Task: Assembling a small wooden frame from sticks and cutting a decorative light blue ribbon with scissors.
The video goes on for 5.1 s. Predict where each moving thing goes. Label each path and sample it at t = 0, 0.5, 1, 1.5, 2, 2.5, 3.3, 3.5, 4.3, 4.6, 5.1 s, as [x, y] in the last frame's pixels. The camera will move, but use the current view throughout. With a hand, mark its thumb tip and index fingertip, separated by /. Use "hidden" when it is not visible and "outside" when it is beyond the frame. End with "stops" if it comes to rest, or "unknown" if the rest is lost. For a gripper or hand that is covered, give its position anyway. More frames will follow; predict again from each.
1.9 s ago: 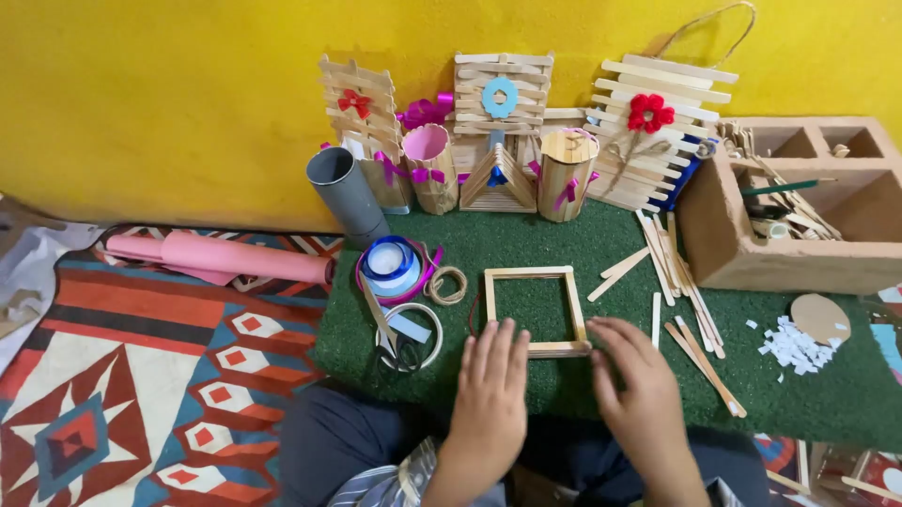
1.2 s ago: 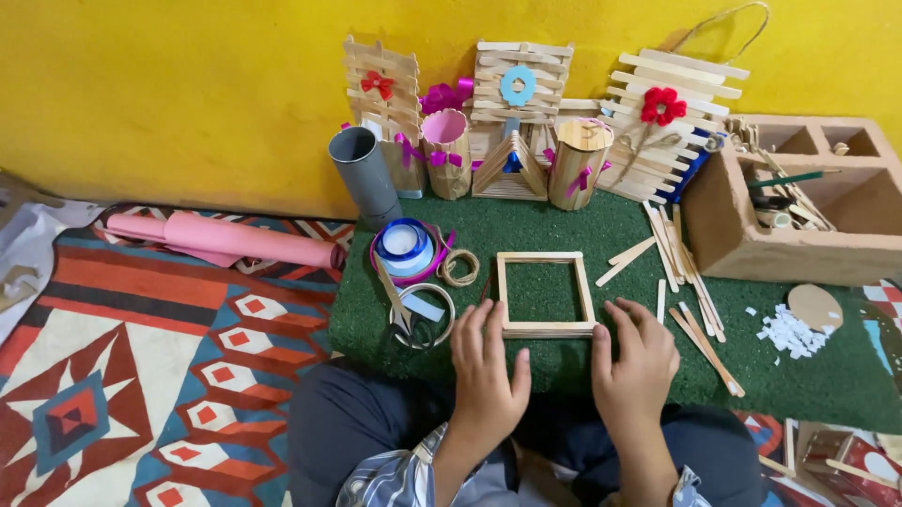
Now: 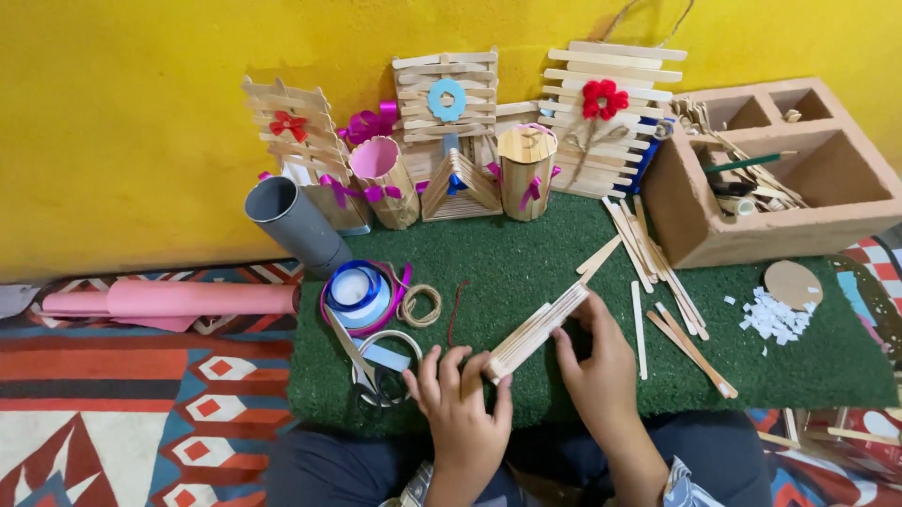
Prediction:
wooden stick frame: [536, 332] [542, 322] [515, 226] [517, 224] [519, 222] [519, 222] [519, 222] [519, 222] [524, 223] [532, 286] [530, 305]
left hand: [505, 382]/[487, 357] [527, 401]/[487, 372] [588, 488]/[609, 468] [582, 492]/[611, 471] [578, 501]/[608, 477] [580, 493]/[605, 473] [583, 485]/[603, 461] [563, 498]/[585, 475] [489, 480]/[510, 471] [473, 361]/[456, 308] [477, 338]/[476, 316]
right hand: [559, 338]/[583, 291] [521, 390]/[518, 366] [556, 253]/[543, 243] [555, 256]/[548, 237] [597, 250]/[592, 225] [626, 327]/[608, 302] [560, 339]/[556, 316] [552, 339]/[553, 310] [563, 265]/[554, 236] [575, 318]/[574, 306] [574, 330]/[568, 319]

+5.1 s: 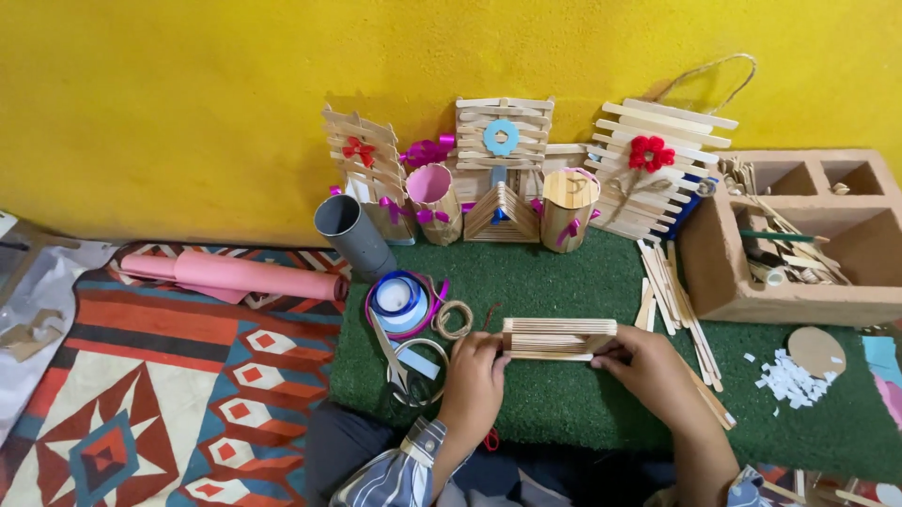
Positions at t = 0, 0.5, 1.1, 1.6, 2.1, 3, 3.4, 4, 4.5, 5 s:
wooden stick frame: [558, 339] [558, 338] [558, 339] [558, 338] [555, 335] [555, 334] [551, 334] [583, 317] [571, 312] [571, 312]
left hand: [504, 361]/[505, 340] [504, 360]/[506, 336] [506, 359]/[508, 346] [506, 358]/[509, 342] [501, 360]/[507, 340] [499, 359]/[508, 336] [501, 361]/[502, 332] [404, 361]/[394, 328] [358, 389]/[340, 367] [329, 429]/[315, 414]
right hand: [598, 367]/[593, 355] [596, 370]/[596, 359] [588, 371]/[590, 330] [552, 382]/[562, 330] [508, 382]/[528, 334] [527, 387]/[542, 346] [572, 374]/[583, 324] [613, 356]/[641, 315] [490, 390]/[477, 364] [465, 340]/[462, 330]

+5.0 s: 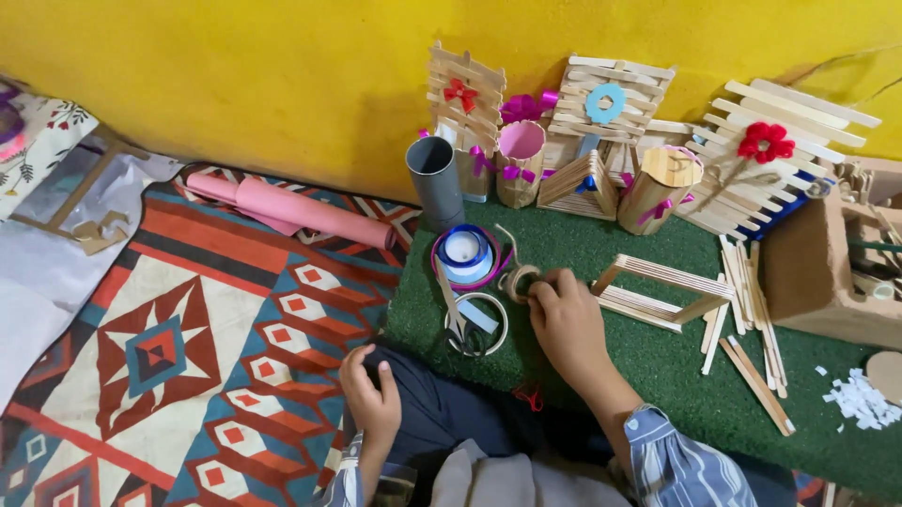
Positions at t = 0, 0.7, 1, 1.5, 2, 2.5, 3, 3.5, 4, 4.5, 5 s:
light blue ribbon roll: [464, 262] [464, 262] [464, 262] [464, 262] [464, 262] [467, 254] [467, 254] [461, 256] [505, 239] [552, 367] [557, 363]
dark blue ribbon roll: [462, 246] [464, 242] [468, 241] [504, 224] [501, 226] [513, 230] stops
left hand: [385, 363]/[373, 346] [382, 367]/[376, 353] [382, 367]/[376, 355] [381, 367]/[377, 355] [383, 368]/[378, 355] [382, 368]/[377, 356] [382, 370]/[378, 356] [383, 369]/[379, 357] [382, 370]/[379, 355] [396, 370]/[388, 338] [513, 387]/[530, 376]
right hand: [536, 299]/[535, 288] [475, 264]/[468, 245] [479, 260]/[480, 247] [494, 244]/[498, 214] [499, 252]/[493, 224] [465, 276]/[482, 234] [464, 283]/[475, 220] [468, 264]/[476, 226] [513, 237]/[516, 208] [575, 373]/[570, 350] [577, 361]/[560, 336]

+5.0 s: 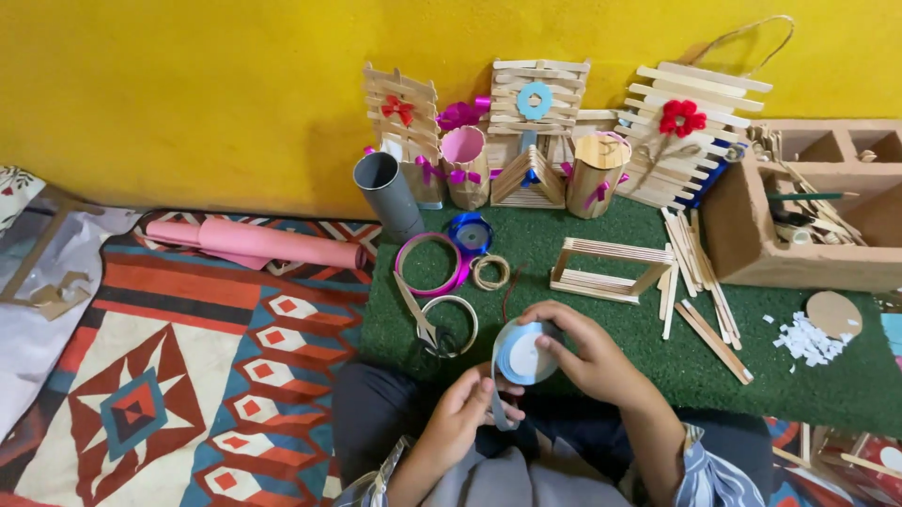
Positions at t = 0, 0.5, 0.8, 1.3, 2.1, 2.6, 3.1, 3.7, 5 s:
light blue ribbon roll: [526, 352] [500, 293] [510, 313] stops
black-handled scissors: [424, 327] [424, 327] [419, 315] [507, 317] [547, 406] [542, 385] [528, 373] [526, 372] [520, 372]
left hand: [489, 382]/[505, 369] [494, 405]/[498, 398] [499, 409]/[501, 399] [494, 418]/[495, 387] [478, 389]/[483, 373] [485, 398]/[478, 346] [483, 398]/[471, 329] [479, 374]/[486, 337] [489, 380]/[496, 369]
right hand: [541, 346]/[523, 324] [486, 327]/[475, 311] [431, 355]/[429, 321] [526, 349]/[500, 307] [551, 452]/[550, 427] [562, 431]/[556, 400] [550, 408]/[541, 387] [547, 406]/[538, 387] [543, 403]/[540, 390]

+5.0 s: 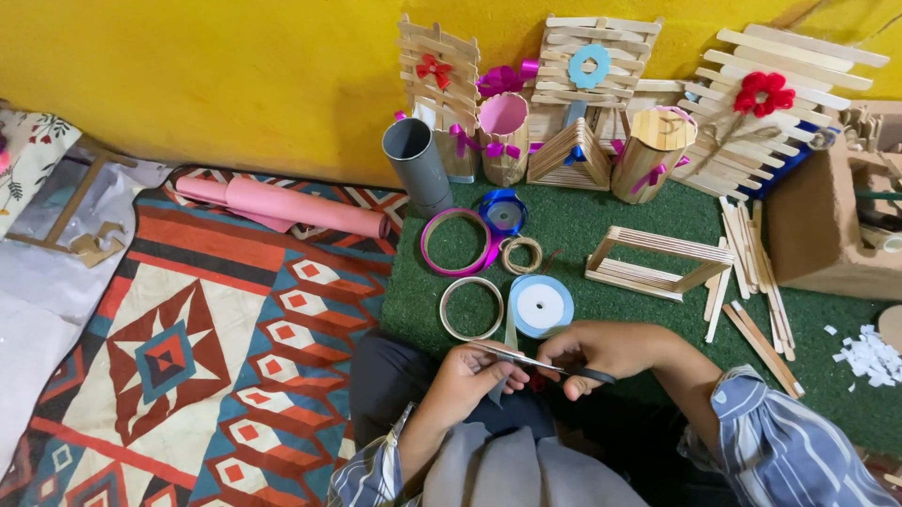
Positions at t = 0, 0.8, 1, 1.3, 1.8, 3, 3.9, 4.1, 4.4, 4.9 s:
black-handled scissors: [543, 366] [553, 374] [550, 374] [546, 375] [542, 373] [544, 394] [542, 387] [540, 386] [587, 397] [678, 367]
cut light blue ribbon piece: hidden hidden hidden hidden hidden hidden hidden hidden [485, 342] [402, 320]
left hand: [509, 368]/[517, 357] [510, 359]/[517, 355] [512, 362]/[520, 357] [515, 367]/[522, 362] [513, 368]/[522, 362] [499, 377]/[510, 373] [502, 373]/[508, 372] [501, 367]/[506, 369] [484, 355]/[489, 336] [386, 313]/[385, 302]
right hand: [566, 402]/[563, 386] [575, 407]/[559, 396] [570, 407]/[559, 397] [566, 408]/[564, 397] [563, 414]/[562, 399] [566, 419]/[548, 415] [556, 426]/[559, 413] [558, 430]/[553, 414] [636, 444]/[583, 424] [657, 406]/[675, 370]

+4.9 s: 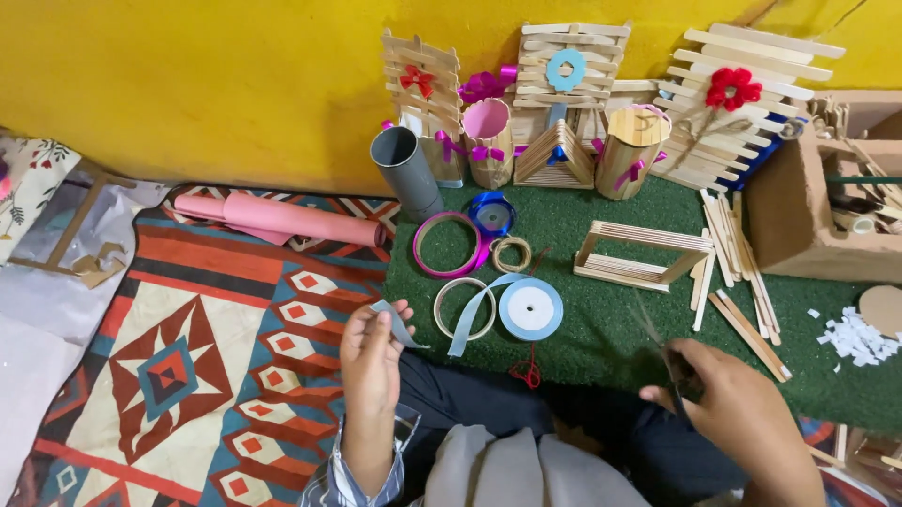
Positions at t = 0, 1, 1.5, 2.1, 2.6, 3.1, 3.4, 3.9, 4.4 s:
wooden stick frame: [641, 255] [641, 255] [643, 243] [617, 211] stops
black-handled scissors: [668, 359] [625, 322] [625, 322] [625, 322] [625, 322] [625, 322] [625, 322] [625, 322] hidden
cut light blue ribbon piece: [397, 324] [549, 333] [522, 342] [491, 338] [485, 338] [485, 338] [487, 334] stops
left hand: [381, 318]/[380, 307] [533, 322]/[531, 318] [509, 329]/[509, 324] [479, 331]/[477, 324] [470, 331]/[469, 322] stops
right hand: [649, 399]/[665, 362] [572, 374]/[579, 344] [685, 265]/[698, 247] [663, 235]/[675, 200] [638, 245]/[646, 215] [631, 245]/[643, 219] [636, 245]/[657, 209] [694, 233]/[697, 217] [583, 272]/[599, 222]

